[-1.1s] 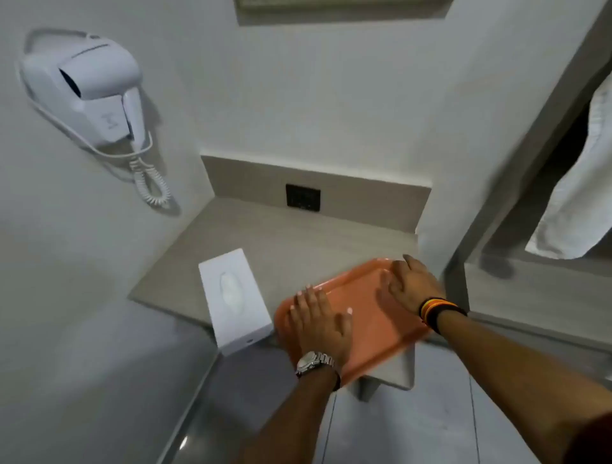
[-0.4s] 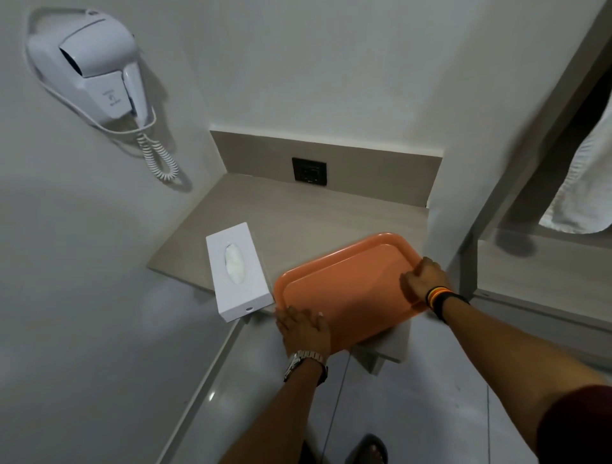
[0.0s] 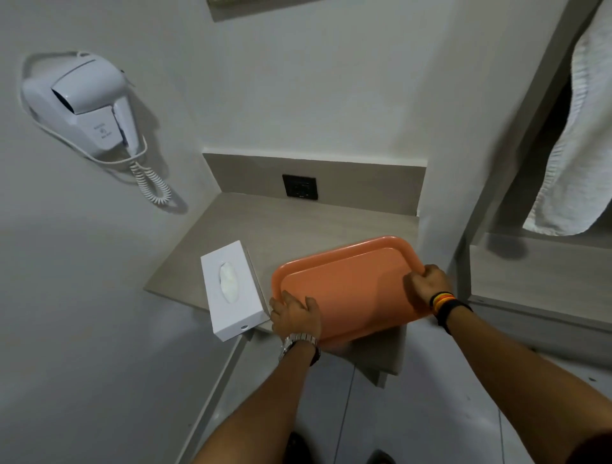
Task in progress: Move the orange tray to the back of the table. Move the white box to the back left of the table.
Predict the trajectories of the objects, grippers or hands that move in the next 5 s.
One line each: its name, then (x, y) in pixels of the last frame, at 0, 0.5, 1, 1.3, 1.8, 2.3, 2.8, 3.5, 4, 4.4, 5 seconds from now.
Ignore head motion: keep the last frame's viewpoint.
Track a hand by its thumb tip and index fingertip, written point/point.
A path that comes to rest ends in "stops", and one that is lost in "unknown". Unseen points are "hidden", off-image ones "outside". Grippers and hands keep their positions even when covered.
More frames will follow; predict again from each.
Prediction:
orange plastic tray: (351, 290) (340, 261) (317, 243) (315, 240) (307, 233) (305, 233) (305, 225) stops
white tissue box: (232, 289) (232, 289) (232, 289) (232, 289) (232, 289) (232, 289) (232, 289) (232, 285) (231, 283) (214, 260) (212, 217)
left hand: (308, 300)/(284, 295) (289, 243)/(271, 237) (269, 222)/(255, 213) (270, 218)/(258, 210) (283, 242)/(275, 223) (283, 277)/(279, 252) (283, 271)/(280, 245) (221, 288)/(202, 280) (218, 278)/(210, 282) (199, 249)/(199, 252) (197, 206)/(197, 205)
right hand: (412, 273)/(416, 275) (402, 261)/(402, 265) (361, 247)/(364, 251) (354, 244)/(358, 246) (326, 257)/(343, 240) (314, 287)/(325, 263) (311, 275)/(323, 253) (247, 280)/(258, 272) (239, 288)/(244, 279) (219, 263)/(223, 257) (203, 221)/(213, 221)

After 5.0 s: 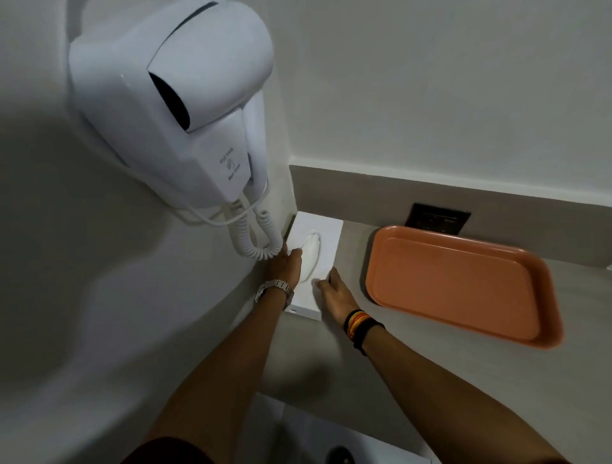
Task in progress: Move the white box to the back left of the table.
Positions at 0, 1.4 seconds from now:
white tissue box: (311, 262) (303, 248)
left hand: (299, 251)/(289, 244) (315, 324)/(310, 284)
right hand: (318, 280)/(322, 273) (339, 344)/(342, 312)

